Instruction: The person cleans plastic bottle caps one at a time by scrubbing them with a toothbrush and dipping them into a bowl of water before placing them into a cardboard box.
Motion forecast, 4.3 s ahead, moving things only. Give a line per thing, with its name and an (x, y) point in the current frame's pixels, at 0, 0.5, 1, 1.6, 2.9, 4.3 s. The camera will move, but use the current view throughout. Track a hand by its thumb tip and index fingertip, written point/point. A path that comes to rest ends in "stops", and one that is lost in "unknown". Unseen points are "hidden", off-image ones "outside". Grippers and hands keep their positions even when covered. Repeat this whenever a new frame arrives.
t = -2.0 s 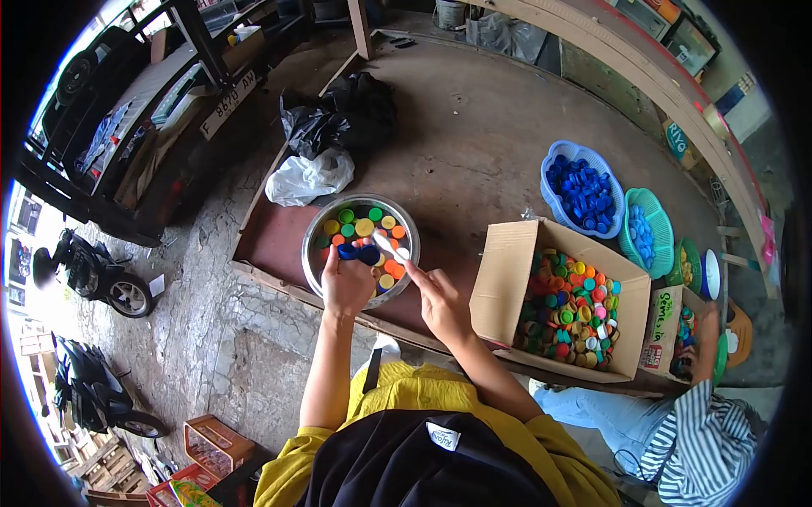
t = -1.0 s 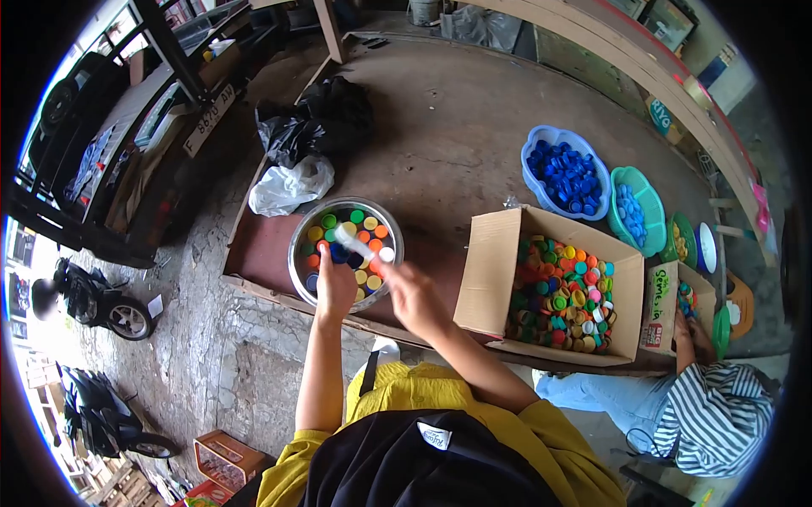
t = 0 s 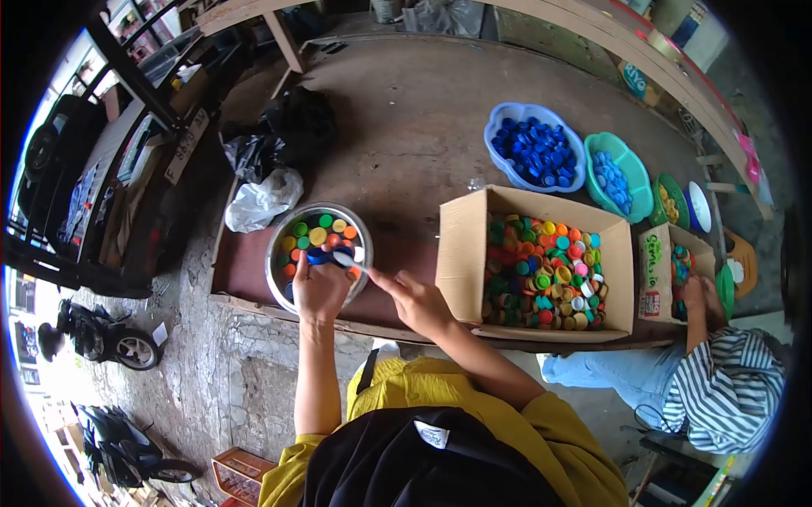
pink and white toothbrush: (367, 270) (396, 279) (406, 267) (394, 265) (342, 216) (348, 270)
pair of dark blue bottle caps: (324, 256) (509, 274) hidden hidden hidden hidden
dark blue bottle cap: hidden hidden hidden hidden (341, 245) (323, 254)
left hand: (302, 249)/(324, 243) (504, 248)/(518, 258) (345, 260)/(347, 251) (333, 249)/(328, 231) (329, 237)/(337, 230) (308, 260)/(319, 250)
right hand: (396, 292)/(373, 268) (406, 308)/(399, 280) (411, 293)/(411, 269) (398, 292)/(400, 265) (342, 254)/(343, 221) (371, 292)/(353, 267)

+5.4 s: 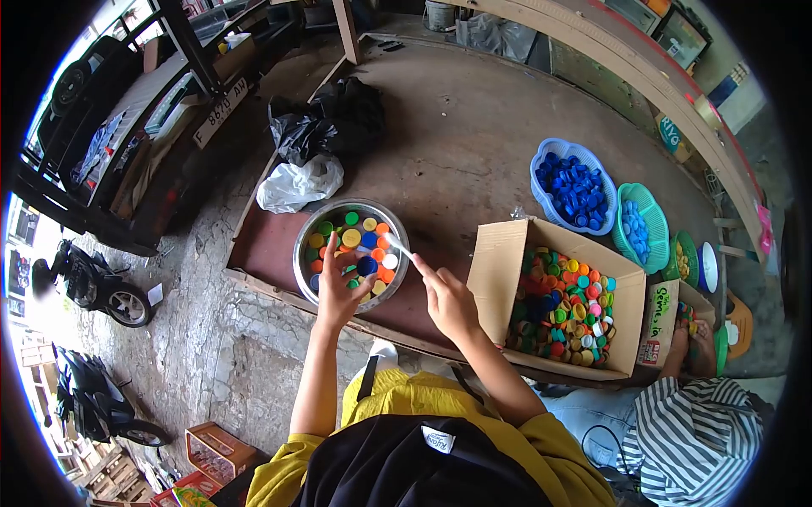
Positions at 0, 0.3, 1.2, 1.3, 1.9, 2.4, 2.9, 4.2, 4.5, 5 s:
pink and white toothbrush: (411, 256) (396, 264) (431, 251) (405, 281) (432, 287) (440, 279) (431, 278) (422, 286) (424, 287) (421, 275)
dark blue bottle cap: (367, 266) (368, 266) (379, 262) (385, 260) (567, 305) hidden hidden hidden hidden hidden
blue bottle cap: (369, 240) (369, 240) (369, 240) (369, 240) (369, 240) (369, 240) (369, 240) (369, 240) (346, 213) (345, 253)
left hand: (374, 276)/(334, 232) (372, 275)/(331, 225) (384, 273)/(345, 221) (389, 274)/(349, 221) (572, 332)/(574, 264) (366, 244)/(365, 227) (370, 250)/(363, 232) (357, 262)/(354, 241) (347, 228)/(344, 205) (349, 264)/(343, 246)
right hand: (428, 283)/(415, 255) (417, 295)/(396, 272) (445, 279)/(437, 252) (435, 298)/(420, 276) (438, 307)/(441, 280) (440, 307)/(447, 280) (430, 306)/(437, 278) (426, 318)/(431, 288) (427, 316)/(429, 285) (425, 305)/(427, 276)

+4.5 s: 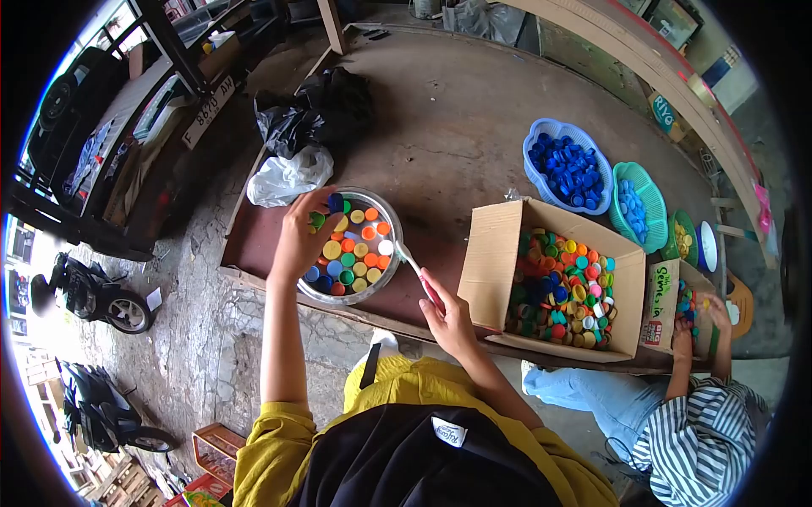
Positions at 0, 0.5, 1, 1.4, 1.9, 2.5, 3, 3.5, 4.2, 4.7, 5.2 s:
pink and white toothbrush: (419, 273) (415, 260) (373, 243) (369, 258) (388, 244) (374, 250) (372, 260) (383, 239) (382, 246) (395, 234) (399, 242)
blue bottle cap: (335, 202) (337, 243) (338, 253) (340, 248) (340, 236) (342, 236) (352, 245) stops
left hand: (337, 216)/(333, 193) (341, 253)/(335, 236) (325, 252)/(344, 252) (328, 246)/(346, 246) (323, 235)/(344, 234) (337, 236)/(347, 231) (360, 256)/(316, 222) (355, 258)/(305, 222) (353, 256)/(311, 223) stops
right hand: (423, 303)/(424, 271) (421, 291)/(422, 261) (390, 270)/(379, 247) (382, 276)/(370, 254) (401, 273)/(390, 245) (394, 275)/(378, 250) (401, 278)/(376, 261) (404, 261)/(384, 237) (400, 269)/(388, 244) (417, 260)/(397, 236) (418, 271)/(404, 242)

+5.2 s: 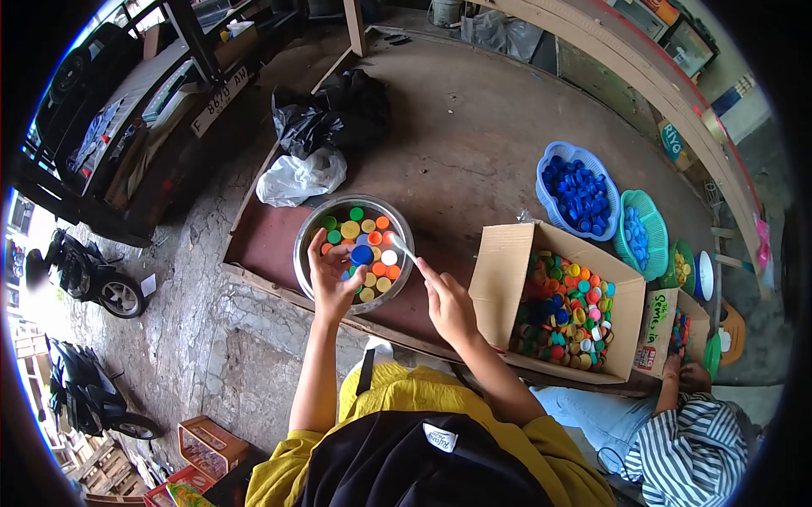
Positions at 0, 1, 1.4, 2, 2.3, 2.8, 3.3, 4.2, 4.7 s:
pink and white toothbrush: (414, 257) (438, 280) (450, 301) (436, 280) (435, 276) (403, 229) (381, 235) (386, 223) (375, 221)
blue bottle cap: (362, 255) (420, 267) (585, 319) hidden hidden hidden hidden hidden hidden
left hand: (365, 267)/(328, 230) (422, 281)/(406, 237) (572, 327)/(589, 270) (358, 234)/(367, 214) (375, 236)/(371, 221) (378, 259)/(381, 246) (354, 254)/(351, 238) (378, 268)/(378, 237) (377, 258)/(366, 246)
right hand: (430, 287)/(419, 258) (444, 303)/(441, 279) (452, 327)/(457, 297) (441, 306)/(442, 281) (439, 302)/(442, 275) (388, 256)/(394, 242) (380, 266)/(392, 254) (386, 254)/(383, 257) (373, 238)/(377, 256)

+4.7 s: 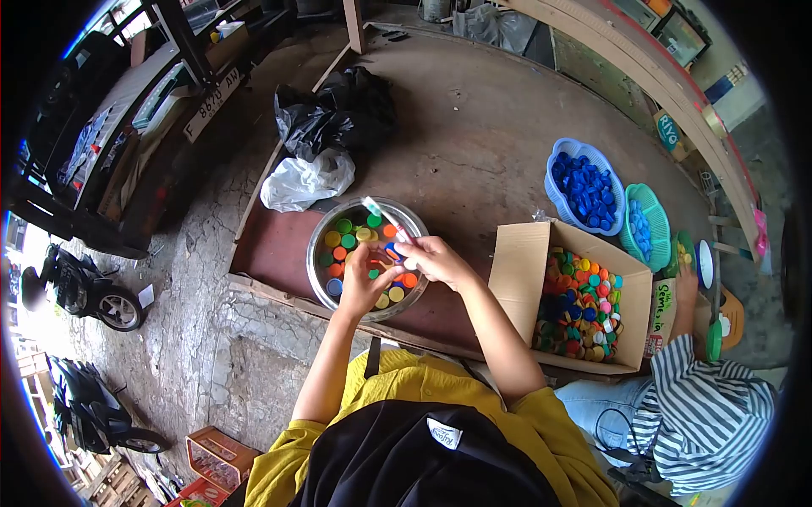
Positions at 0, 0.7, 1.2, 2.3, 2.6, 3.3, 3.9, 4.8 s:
pink and white toothbrush: (397, 226) (397, 224) (381, 237) (460, 236) (454, 261) (428, 288) (446, 258) (432, 274)
blue bottle cap: (395, 251) (395, 249) (388, 245) (379, 227) (385, 243) (393, 267) (407, 270) (395, 261)
left hand: (400, 264)/(388, 251) (401, 260)/(392, 247) (358, 242)/(380, 237) (374, 231)/(381, 216) (367, 241)/(383, 231) (376, 265)/(397, 260) (387, 265)/(406, 260) (379, 263)/(401, 250)
right hand: (397, 244)/(399, 262) (403, 241)/(405, 257) (394, 256)/(392, 230) (448, 269)/(455, 245) (462, 285)/(466, 256) (444, 309)/(432, 285) (463, 289)/(455, 259) (449, 306)/(440, 278)

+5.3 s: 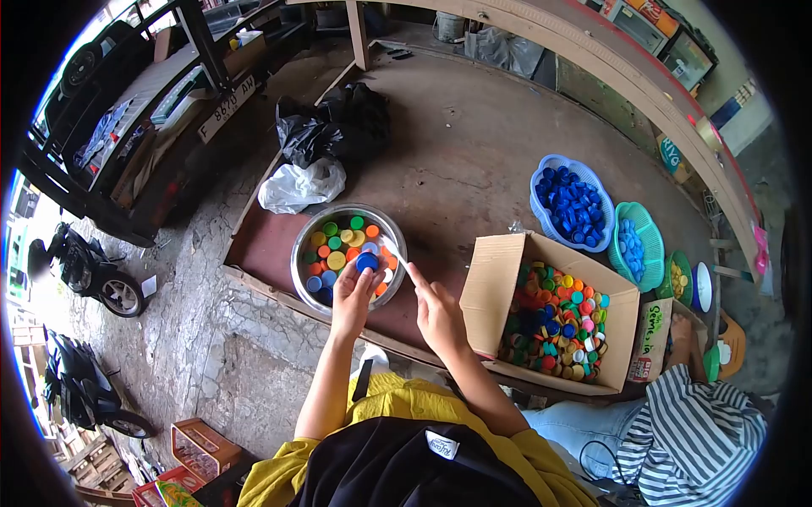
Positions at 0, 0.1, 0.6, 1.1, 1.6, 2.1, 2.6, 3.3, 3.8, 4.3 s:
pink and white toothbrush: (407, 264) (394, 280) (392, 277) (396, 279) (385, 287) (391, 274) (409, 257) (385, 277) (381, 285) (418, 269)
blue bottle cap: (367, 264) (365, 263) (364, 263) (361, 264) (353, 266) (350, 263) (352, 256) (360, 261) (363, 262) (375, 266)
left hand: (369, 270)/(371, 255) (369, 272)/(369, 256) (364, 278)/(363, 263) (361, 271)/(360, 257) (352, 274)/(356, 261) (347, 266)/(353, 259) (349, 264)/(358, 256) (362, 270)/(354, 264) (366, 274)/(359, 270) (378, 275)/(371, 268)
right hand: (420, 297)/(412, 263) (413, 307)/(399, 278) (414, 306)/(395, 277) (414, 300)/(408, 274) (405, 311)/(396, 284) (409, 301)/(397, 275) (420, 288)/(412, 261) (407, 300)/(387, 271) (412, 306)/(388, 285) (430, 296)/(427, 270)

